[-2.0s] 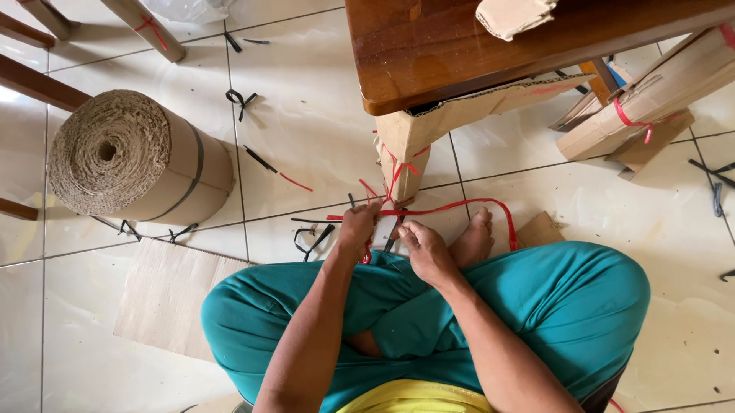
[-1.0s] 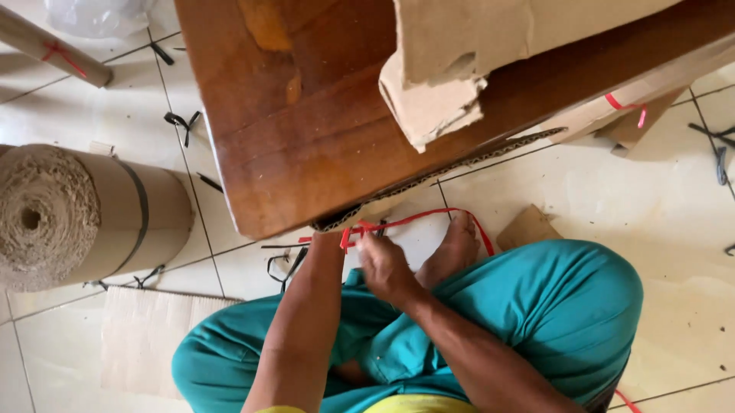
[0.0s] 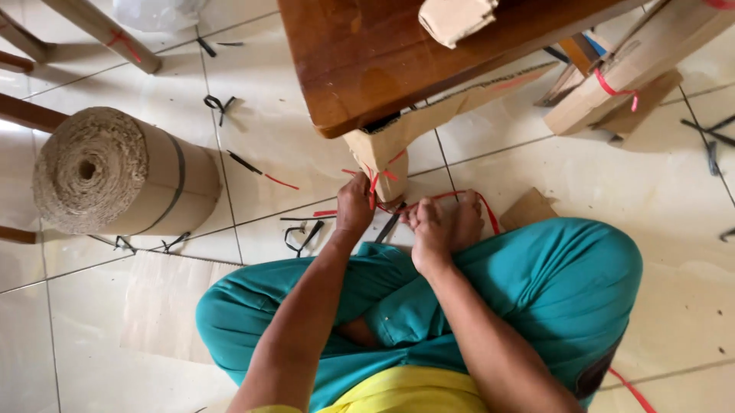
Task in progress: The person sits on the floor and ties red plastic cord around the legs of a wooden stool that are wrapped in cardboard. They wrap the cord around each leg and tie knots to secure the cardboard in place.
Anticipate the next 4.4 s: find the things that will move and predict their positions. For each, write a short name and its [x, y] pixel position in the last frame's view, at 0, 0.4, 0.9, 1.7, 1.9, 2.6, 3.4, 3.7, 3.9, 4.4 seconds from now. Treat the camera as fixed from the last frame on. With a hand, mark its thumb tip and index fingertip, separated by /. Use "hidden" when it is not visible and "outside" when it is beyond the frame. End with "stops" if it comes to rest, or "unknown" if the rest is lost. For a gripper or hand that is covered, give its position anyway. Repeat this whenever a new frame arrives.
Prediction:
long red plastic cord: [419, 202] [425, 202] [408, 209] [417, 206] [415, 208] [421, 211] [420, 206] [415, 215] [417, 217] [422, 220]
left hand: [370, 185]/[366, 191] [377, 184]/[374, 188] [370, 221]/[372, 233] [374, 220]/[382, 230] [376, 219]/[386, 231] [380, 225]/[384, 234] [372, 216]/[380, 209] [371, 218]/[378, 212] [353, 203]/[361, 201] [358, 170]/[363, 158]
right hand: [422, 201]/[420, 217] [408, 215]/[402, 231] [392, 232]/[392, 240] [398, 216]/[393, 214] [392, 214]/[385, 208] [386, 212]/[383, 213] [385, 227]/[398, 217] [383, 234]/[382, 247] [415, 225]/[412, 236] [444, 204]/[436, 220]

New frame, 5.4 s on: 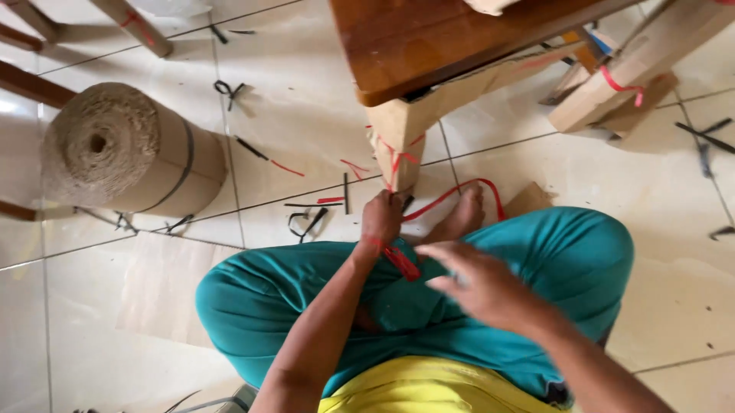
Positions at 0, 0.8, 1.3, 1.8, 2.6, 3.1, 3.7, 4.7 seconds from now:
wooden stool with cardboard-wrapped legs: [471, 52] [471, 52] [471, 52] [471, 52] [471, 52] outside outside outside
long red plastic cord: [419, 213] [406, 202] [401, 203] [414, 195] [416, 192] [351, 182] stops
red-handled scissors: hidden hidden outside [434, 219] [416, 223] [424, 244] stops
left hand: [397, 196]/[403, 197] [372, 189]/[380, 195] [361, 196]/[364, 198] [370, 199]/[376, 205] [379, 227]/[370, 217] [419, 118]/[357, 99] [308, 88]/[278, 81] [452, 172]/[428, 158]

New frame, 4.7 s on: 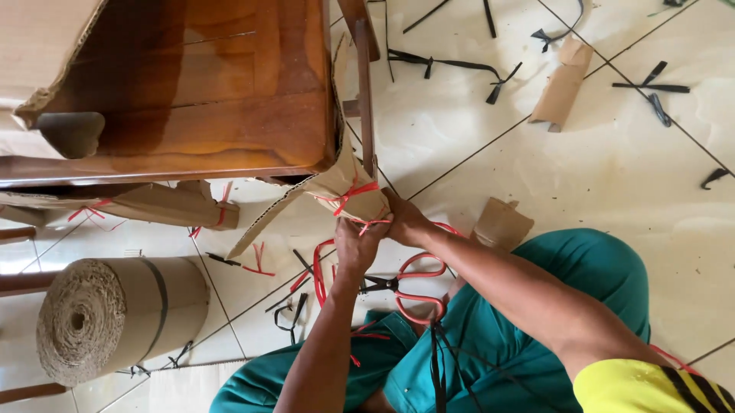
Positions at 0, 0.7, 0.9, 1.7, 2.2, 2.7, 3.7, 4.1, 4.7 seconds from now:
wooden stool with cardboard-wrapped legs: [207, 115] [211, 133] stops
long red plastic cord: [324, 247] [324, 247] [324, 247] [332, 237] [370, 271] [412, 227] [463, 232] [436, 273] [407, 238]
left hand: [397, 221]/[374, 212] [391, 222]/[363, 211] [368, 245]/[341, 233] [332, 287]/[336, 287] [334, 285]/[342, 294] [313, 289]/[324, 293] [447, 220]/[433, 213] [432, 244]/[433, 256] [335, 225]/[338, 227]
right hand: [374, 232]/[373, 193] [384, 201]/[375, 187] [389, 233]/[380, 200] [370, 262]/[346, 253] [367, 276]/[365, 277] [440, 176]/[445, 189] [468, 196]/[462, 202] [425, 243]/[430, 247] [435, 168]/[435, 175]

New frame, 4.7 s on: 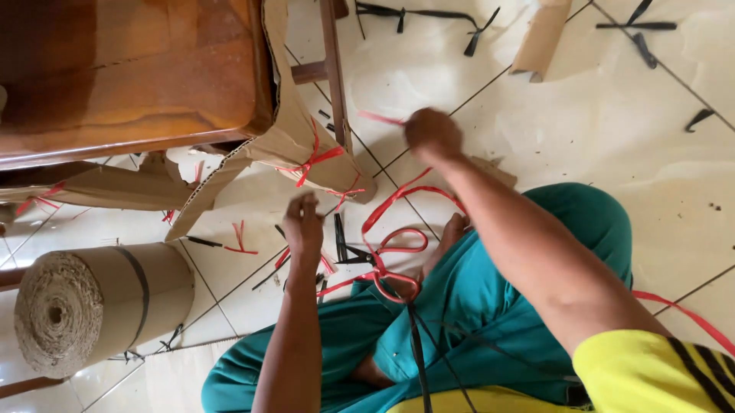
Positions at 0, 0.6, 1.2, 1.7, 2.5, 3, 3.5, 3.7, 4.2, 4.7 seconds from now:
long red plastic cord: [390, 206] [391, 232] [385, 224] [409, 207] [372, 249] [401, 232] [371, 241] [370, 242] [375, 230] [365, 235]
left hand: [312, 198]/[316, 199] [337, 184]/[342, 172] [334, 209]/[336, 213] [366, 210]/[363, 203] [355, 216]/[370, 232] [373, 233]/[375, 226] [344, 214]/[358, 219] [362, 207]/[366, 217] [346, 211]/[354, 217] [344, 211]/[341, 208]
right hand: [413, 130]/[414, 138] [365, 165]/[356, 165] [374, 180]/[374, 186] [368, 226]/[371, 232] [372, 220]/[377, 219] [333, 217]/[347, 214] [362, 229]/[365, 235] [370, 237]/[369, 243] [396, 237]/[395, 233] [362, 222]/[348, 211]

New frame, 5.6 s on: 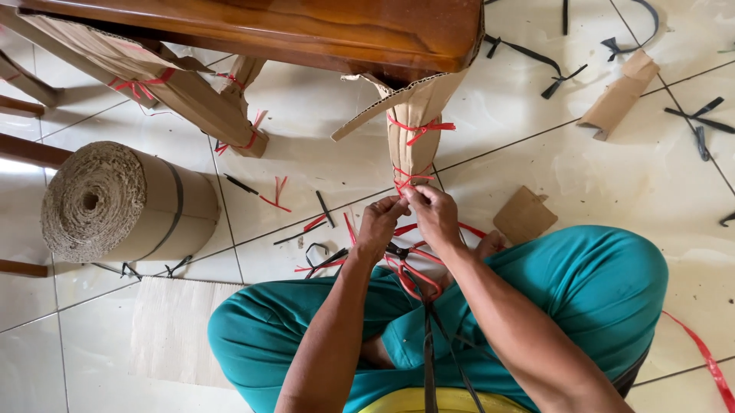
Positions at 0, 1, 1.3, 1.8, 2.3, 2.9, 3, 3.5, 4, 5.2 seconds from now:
long red plastic cord: [408, 227] [412, 225] [439, 209] [401, 219] [405, 233] [405, 241] [405, 239] [402, 239] [402, 240] [417, 216]
left hand: [411, 198]/[415, 201] [397, 173]/[393, 186] [389, 170]/[386, 179] [389, 163]/[393, 162] [399, 194]/[406, 196] [385, 196]/[398, 198] [387, 195]/[399, 201] [390, 190]/[388, 206] [396, 192]/[400, 203] [382, 177]/[388, 183]
right hand: [407, 190]/[407, 196] [419, 199]/[420, 208] [388, 212]/[393, 218] [416, 206]/[425, 219] [420, 220]/[419, 223] [408, 194]/[401, 194] [407, 197]/[396, 191] [399, 194]/[392, 192] [397, 197]/[391, 194] [422, 223]/[417, 237]

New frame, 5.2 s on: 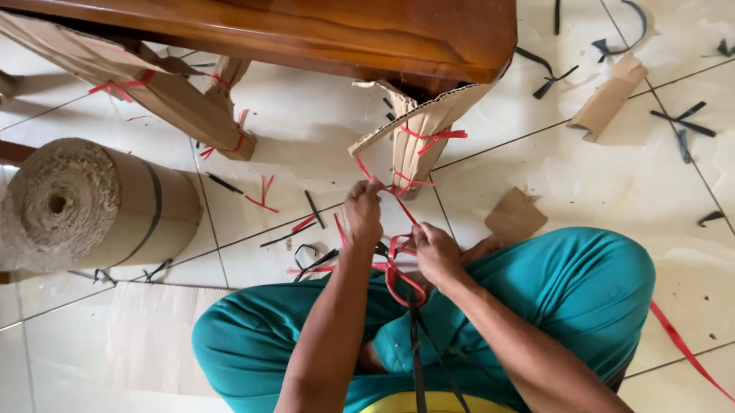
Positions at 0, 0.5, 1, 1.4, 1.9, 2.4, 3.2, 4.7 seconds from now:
wooden stool with cardboard-wrapped legs: [316, 52] [316, 52] [316, 52] [316, 52] [316, 52] [316, 52] [316, 52] [250, 59]
long red plastic cord: [408, 220] [398, 228] [392, 233] [399, 250] [375, 251] [379, 246] [381, 246] [402, 218]
red-handled scissors: [400, 270] [400, 270] [400, 270] [400, 270] [389, 282] [416, 257] [415, 238] [506, 225]
left hand: [372, 180]/[378, 187] [379, 164]/[375, 166] [364, 167]/[369, 170] [395, 200]/[390, 180] [376, 201]/[377, 201] [372, 204]/[374, 204] [354, 226]/[358, 227] [307, 188]/[258, 185]
right hand: [414, 229]/[409, 242] [405, 214]/[396, 229] [395, 248]/[394, 256] [379, 265]/[375, 259] [406, 283]/[392, 259] [412, 283]/[423, 257] [415, 249]/[411, 237] [497, 202]/[491, 181]

